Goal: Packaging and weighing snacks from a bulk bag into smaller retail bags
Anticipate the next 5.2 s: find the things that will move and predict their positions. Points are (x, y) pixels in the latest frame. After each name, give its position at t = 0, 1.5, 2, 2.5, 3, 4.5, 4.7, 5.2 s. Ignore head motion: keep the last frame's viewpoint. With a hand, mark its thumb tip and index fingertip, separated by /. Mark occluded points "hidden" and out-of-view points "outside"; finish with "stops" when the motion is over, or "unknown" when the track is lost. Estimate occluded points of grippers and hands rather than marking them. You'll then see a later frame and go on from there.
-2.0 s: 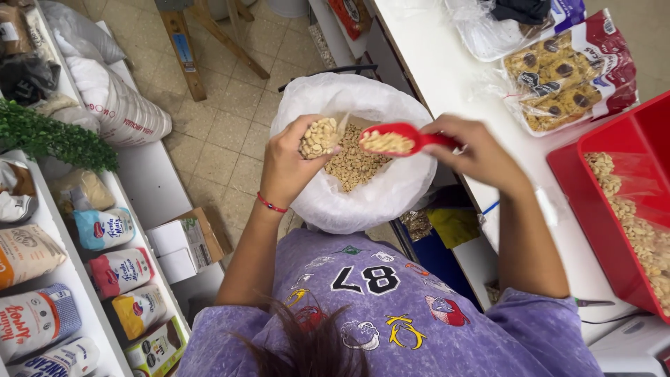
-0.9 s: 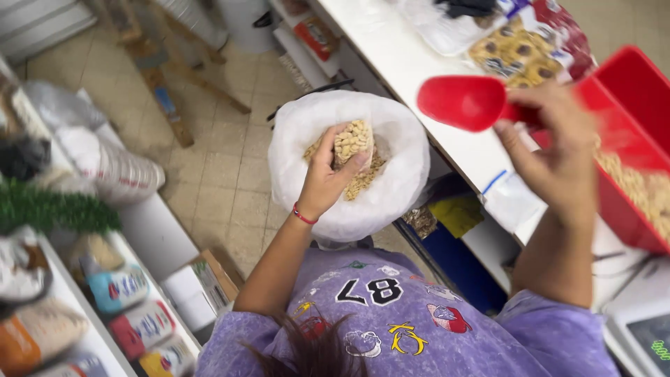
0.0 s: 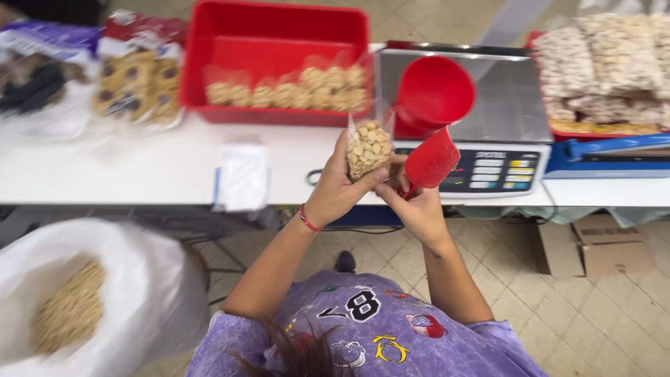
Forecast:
red plastic scoop: (430, 162) (586, 120) (345, 214) (108, 270) (87, 313) (466, 143) (522, 111) (495, 87)
small clear bag of peanuts: (368, 147) (449, 102) (440, 100) (440, 100) (440, 100) (440, 100) (447, 99) (450, 96)
left hand: (388, 173)/(372, 123) (468, 83)/(490, 85) (298, 181)/(292, 173) (95, 341)/(59, 338) (93, 351)/(94, 359) (397, 138)/(405, 128) (431, 82)/(447, 81) (449, 89)/(448, 99)
right hand: (377, 183)/(403, 187) (527, 122)/(551, 136) (368, 209)/(357, 213) (133, 254)/(123, 253) (95, 287)/(94, 299) (492, 160)/(497, 139) (545, 124)/(555, 111) (518, 91)/(527, 82)

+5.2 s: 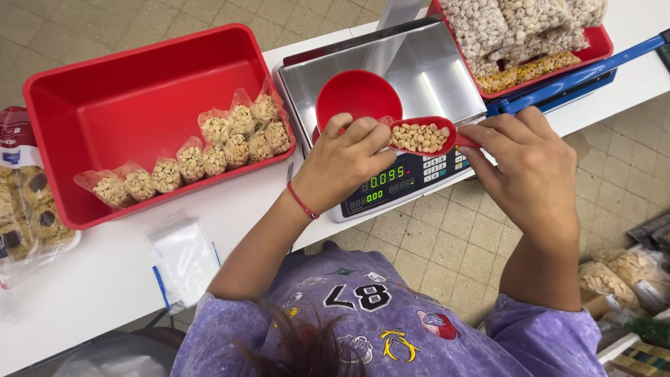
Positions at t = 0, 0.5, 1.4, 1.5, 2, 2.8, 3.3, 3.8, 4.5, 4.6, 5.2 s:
red plastic scoop: (431, 137) (437, 132) (469, 141) (459, 142) (425, 122) (447, 131) (516, 161) (508, 156) (503, 155) (501, 154) (477, 149)
small clear bag of peanuts: (383, 130) (386, 132) (384, 137) (381, 138) (378, 133) (383, 133) (397, 140) (397, 140) (397, 135) (395, 135) (257, 126)
left hand: (383, 144)/(385, 155) (383, 148)/(389, 147) (378, 153)/(374, 134) (379, 160)/(375, 117) (364, 146)/(384, 103) (365, 140)/(380, 95) (364, 133)/(375, 98) (400, 161)/(404, 122) (389, 153)/(383, 143) (388, 145)/(380, 143) unknown
right hand: (457, 139)/(464, 127) (464, 138)/(471, 126) (492, 156)/(499, 141) (482, 155)/(488, 140) (454, 125)/(453, 112) (468, 143)/(472, 127) (534, 174)/(542, 163) (527, 172)/(534, 160) (521, 171)/(528, 158) (518, 169)/(525, 157) (494, 162)/(502, 148)

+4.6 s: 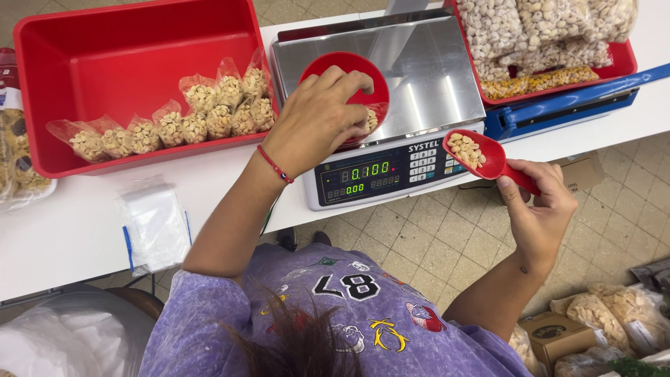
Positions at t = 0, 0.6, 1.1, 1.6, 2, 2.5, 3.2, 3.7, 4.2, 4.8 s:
red plastic scoop: (486, 157) (457, 149) (355, 159) (313, 159) (240, 205) (224, 188) (201, 190) (220, 185) stops
small clear bag of peanuts: (367, 118) (233, 90) (139, 70) (179, 105) (182, 100) stops
small clear bag of peanuts: hidden hidden hidden hidden hidden hidden hidden (155, 151) (238, 182) (289, 200)
right hand: (499, 175)/(509, 163) (473, 163)/(484, 149) (381, 168)/(386, 151) (340, 168)/(343, 148) (269, 207)/(266, 193) (251, 190)/(246, 179) (221, 193)/(215, 171) (168, 162)/(165, 157) (292, 150)/(258, 163) (299, 192)/(299, 189)

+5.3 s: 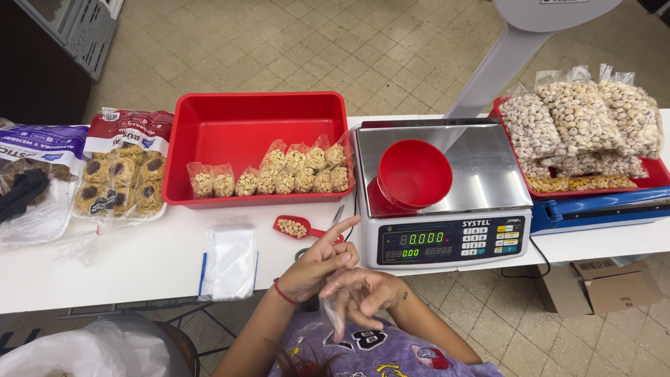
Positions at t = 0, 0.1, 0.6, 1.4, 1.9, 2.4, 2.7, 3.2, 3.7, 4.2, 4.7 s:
red plastic scoop: (298, 227) (298, 227) (298, 227) (291, 232) (272, 257) (220, 296) (186, 305) (172, 348) outside outside outside
small clear bag of peanuts: (333, 308) (331, 304) (348, 268) (258, 307) (214, 307) (233, 291) (218, 290) (224, 361) outside outside outside
left hand: (350, 255)/(360, 218) (347, 255)/(358, 222) (338, 272)/(341, 273) (258, 309)/(253, 305) (223, 302)/(221, 297) (252, 289)/(233, 269) (234, 280)/(223, 272) (232, 335)/(223, 325) outside outside outside
right hand: (365, 311)/(326, 301) (351, 309)/(323, 299) (352, 275)/(355, 269) (309, 239)/(308, 224) (300, 253)/(293, 246) (241, 276)/(247, 279) (214, 285)/(221, 286) (199, 348)/(199, 344) outside outside outside

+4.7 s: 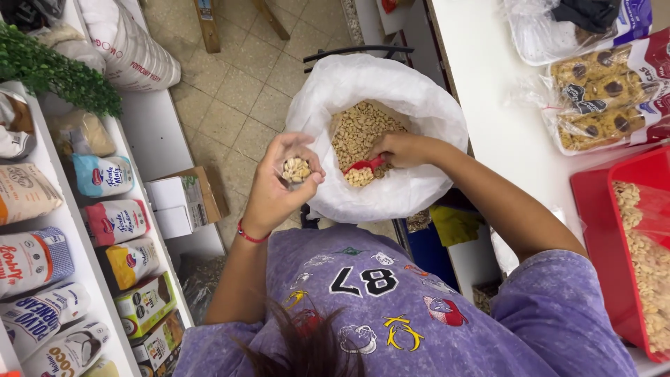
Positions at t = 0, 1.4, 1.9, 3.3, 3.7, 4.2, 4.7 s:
red plastic scoop: (365, 169) (455, 138) (466, 144) (484, 126) (485, 135) (480, 148) (468, 152)
small clear bag of peanuts: (296, 169) (367, 177) (368, 181) (385, 168) (378, 172) (385, 159) (382, 170)
left hand: (319, 175)/(311, 138) (362, 178)/(371, 166) (362, 166)/(377, 177) (378, 161)/(378, 163) (368, 150)/(378, 168) (378, 156)/(373, 164) (387, 163)/(377, 174)
right hand: (383, 159)/(371, 166) (498, 127)/(485, 129) (505, 130)/(494, 130) (499, 147)/(504, 123) (502, 152)/(507, 130) (497, 165)/(502, 145) (491, 166)/(492, 146)

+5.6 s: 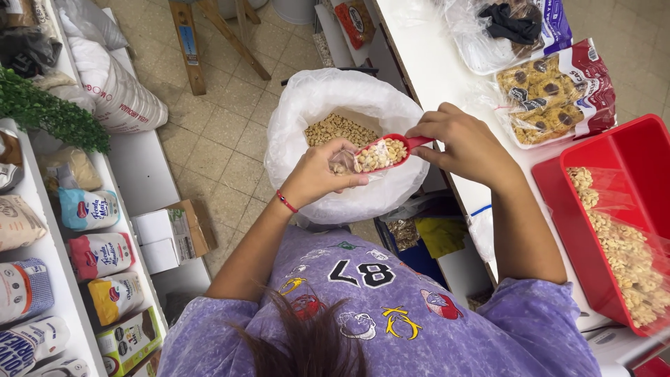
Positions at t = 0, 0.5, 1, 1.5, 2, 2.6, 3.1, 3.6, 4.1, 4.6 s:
red plastic scoop: (389, 151) (379, 127) (388, 109) (371, 115) (432, 118) (339, 135) (350, 171) (364, 152) (394, 107) (412, 95)
small clear bag of peanuts: (347, 161) (340, 148) (359, 143) (347, 144) (323, 142) (296, 142) (307, 139) (301, 140) (332, 145) (321, 137)
left hand: (368, 182)/(358, 153) (363, 158)/(351, 124) (366, 159)/(359, 126) (370, 156)/(361, 118) (346, 154)/(339, 131) (322, 146)/(310, 121) (329, 146)/(320, 122) (318, 150)/(313, 123) (340, 164)/(336, 138) (341, 156)/(329, 126)
right hand: (413, 153)/(407, 139) (421, 105)/(404, 82) (383, 105)/(367, 86) (350, 122)/(329, 109) (441, 98)/(431, 92) (366, 138)/(358, 137) (368, 162)/(356, 167) (394, 141)/(379, 142) (417, 82)/(422, 87) (437, 84)/(446, 93)

